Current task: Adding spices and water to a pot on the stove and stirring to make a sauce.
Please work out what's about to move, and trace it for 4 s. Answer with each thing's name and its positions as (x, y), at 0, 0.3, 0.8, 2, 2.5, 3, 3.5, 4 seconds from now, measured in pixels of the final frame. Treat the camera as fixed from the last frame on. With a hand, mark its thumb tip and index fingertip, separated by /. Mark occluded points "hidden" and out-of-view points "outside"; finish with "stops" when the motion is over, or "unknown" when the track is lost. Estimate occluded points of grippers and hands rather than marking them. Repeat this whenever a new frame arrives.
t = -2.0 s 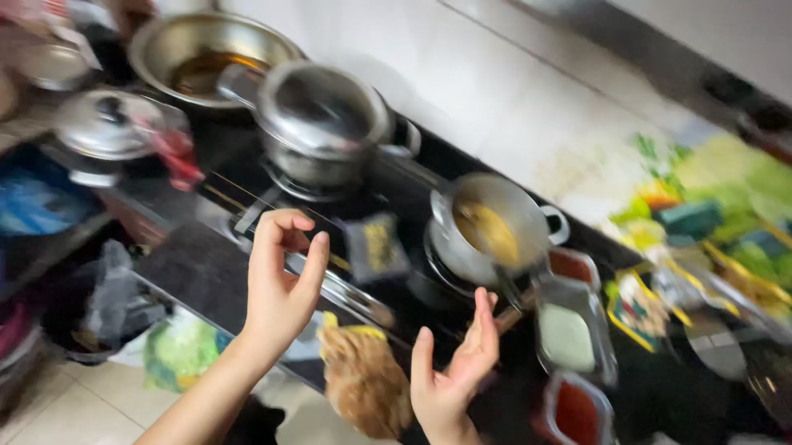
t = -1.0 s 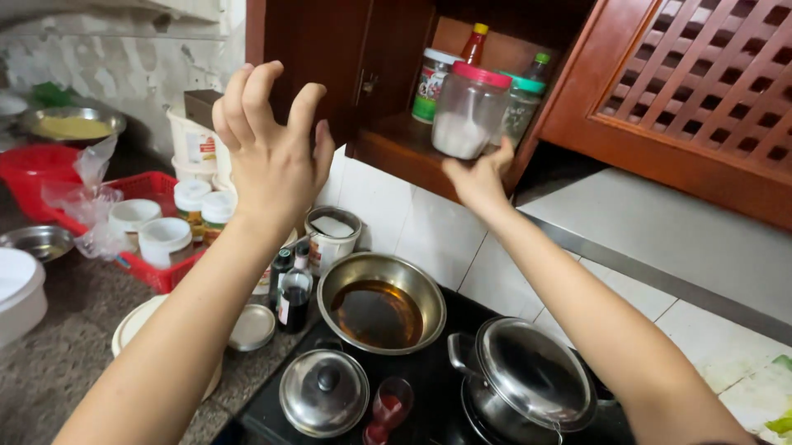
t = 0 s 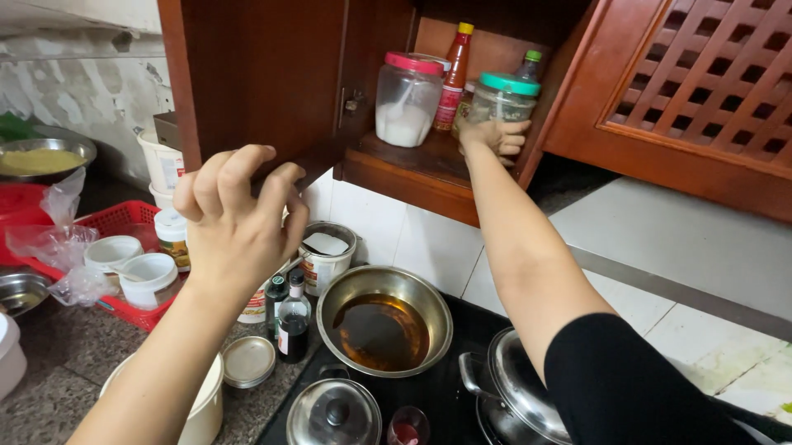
clear jar with teal lid: (501, 114) (476, 112) (475, 139) (752, 200) (628, 166) (488, 154) hidden hidden
orange spice jar with yellow label: (465, 109) hidden hidden (496, 115) (424, 171) (347, 348) outside outside
pink jar lid: hidden hidden hidden (509, 98) (415, 136) (326, 295) outside outside
left hand: (291, 191)/(297, 174) (293, 193)/(299, 176) (391, 197)/(392, 176) (514, 128)/(488, 76) (451, 152)/(406, 131) (340, 324)/(335, 294) outside/(426, 407) outside
right hand: (454, 115)/(534, 124) (444, 116)/(507, 123) (445, 152)/(466, 136) (741, 229)/(748, 201) (605, 205)/(605, 164) (436, 135)/(437, 134) outside/(468, 427) outside

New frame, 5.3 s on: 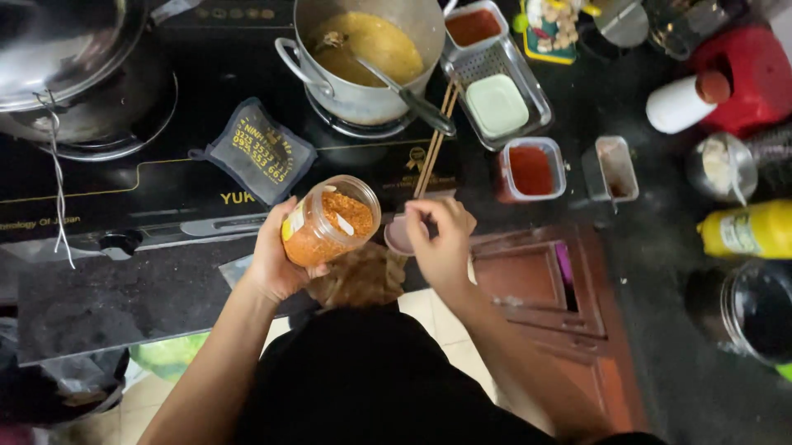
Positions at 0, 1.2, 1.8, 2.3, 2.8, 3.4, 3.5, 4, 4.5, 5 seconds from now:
orange spice jar with yellow label: (328, 222) (297, 176) outside outside outside outside outside outside outside outside
small white plastic spoon: (344, 224) (370, 132) (490, 108) (498, 112) (496, 113) (500, 114) (500, 115) (503, 122) (503, 123) (500, 97)
left hand: (291, 198)/(329, 205) (245, 165)/(285, 162) outside outside outside outside outside outside outside outside
right hand: (409, 214)/(413, 207) (396, 161)/(408, 161) (507, 137)/(506, 139) (515, 142)/(514, 147) (514, 143)/(513, 147) (518, 146)/(518, 152) (519, 146)/(517, 152) (520, 152)/(519, 158) (521, 153)/(520, 157) (522, 131)/(520, 136)

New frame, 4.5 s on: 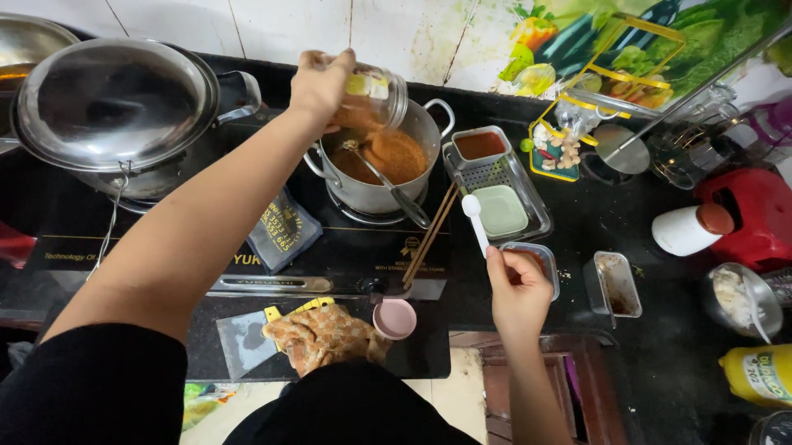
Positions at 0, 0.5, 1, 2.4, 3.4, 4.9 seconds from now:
orange spice jar with yellow label: (364, 95) (359, 76) (369, 122) (258, 306) outside outside
pink jar lid: (394, 318) (394, 318) (394, 318) (390, 321) outside outside
small white plastic spoon: (476, 224) (472, 202) (379, 98) (270, 298) hidden hidden
left hand: (355, 55)/(330, 55) (315, 54)/(356, 74) (329, 102)/(379, 124) (221, 303)/(272, 302) outside/(59, 440) outside
right hand: (491, 252)/(491, 255) (490, 232)/(490, 237) (415, 98)/(435, 95) (379, 332)/(419, 317) outside outside

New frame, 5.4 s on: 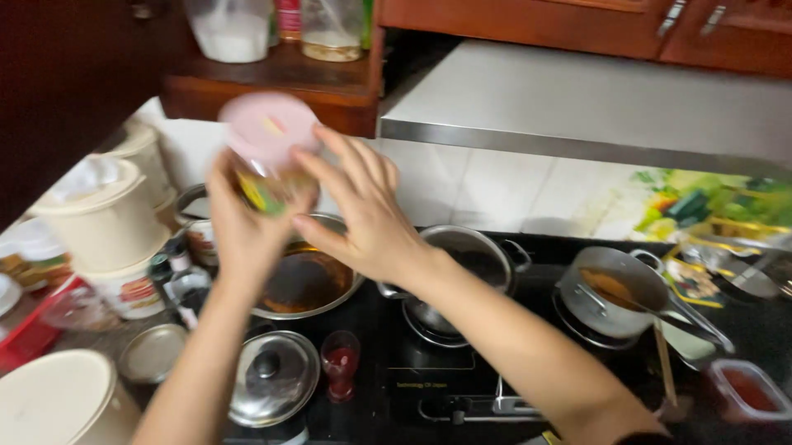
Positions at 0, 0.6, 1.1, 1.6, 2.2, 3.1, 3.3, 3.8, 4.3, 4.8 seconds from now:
metal ladle with black handle: (668, 321) (668, 321) (668, 321) (659, 304) (690, 275) (684, 283) (691, 303) (692, 297) (694, 280) (705, 278)
grey pot holder with yellow print: (552, 348) (552, 348) (552, 348) (554, 333) (555, 333) (555, 331) (551, 332) (560, 291) (588, 295) (578, 305)
right hand: (302, 226)/(300, 162) (613, 370)/(619, 356) (731, 357)/(753, 324) (684, 330)/(671, 313) (712, 286)/(708, 280) (708, 300)/(705, 293) (721, 312)/(715, 305) (708, 309)/(704, 301) (716, 297)/(712, 289) (716, 273)/(723, 277)

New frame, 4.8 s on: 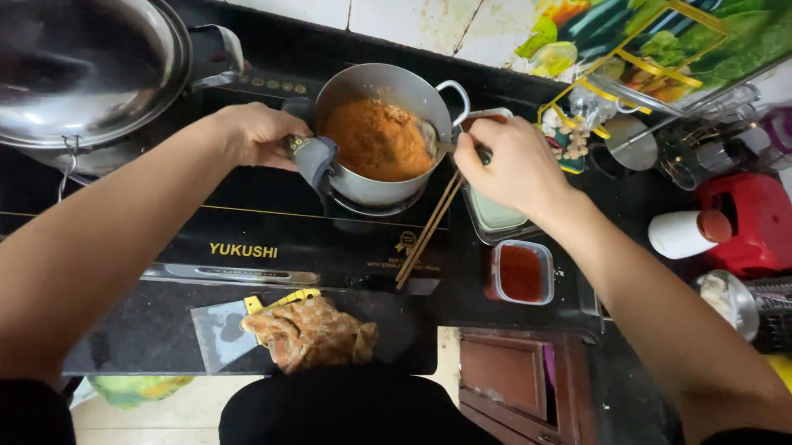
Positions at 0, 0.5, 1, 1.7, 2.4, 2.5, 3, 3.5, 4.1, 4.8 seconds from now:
small two-handled aluminium pot: (381, 132) (385, 137) (386, 136) (391, 138) (389, 139) (388, 139) (383, 132) (309, 206) outside outside
metal ladle with black handle: (450, 146) (426, 147) (415, 141) (450, 149) (426, 179) (431, 185) (439, 199) (395, 254) outside hidden
grey pot holder with yellow print: (312, 157) (307, 153) (323, 161) (326, 164) (309, 147) (311, 146) (307, 142) (240, 294) outside outside
left hand: (308, 134)/(310, 140) (306, 139)/(318, 144) (317, 149)/(322, 151) (319, 155)/(325, 160) (318, 144)/(320, 151) (318, 143)/(323, 150) (321, 145)/(322, 148) (262, 286)/(264, 289) outside outside
right hand: (460, 142)/(475, 150) (436, 164)/(439, 150) (438, 166)/(432, 153) (490, 107)/(481, 121) (442, 209)/(442, 198) (444, 210)/(445, 200) (459, 220)/(458, 209) (437, 281)/(431, 271) outside unknown

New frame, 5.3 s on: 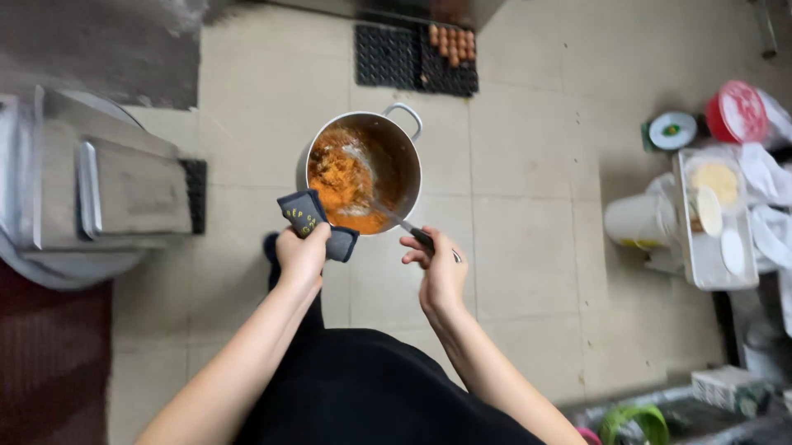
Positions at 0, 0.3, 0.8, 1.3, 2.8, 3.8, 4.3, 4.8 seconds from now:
small two-handled aluminium pot: (363, 173) (282, 43) outside outside outside outside outside outside
metal ladle with black handle: (402, 224) (306, 61) outside outside outside outside outside outside
grey pot holder with yellow print: (316, 224) (235, 103) outside outside outside outside outside outside
left hand: (326, 229)/(322, 228) (249, 111)/(251, 113) outside outside outside outside outside outside
right hand: (435, 238)/(422, 237) (326, 103)/(327, 89) outside outside outside outside outside outside

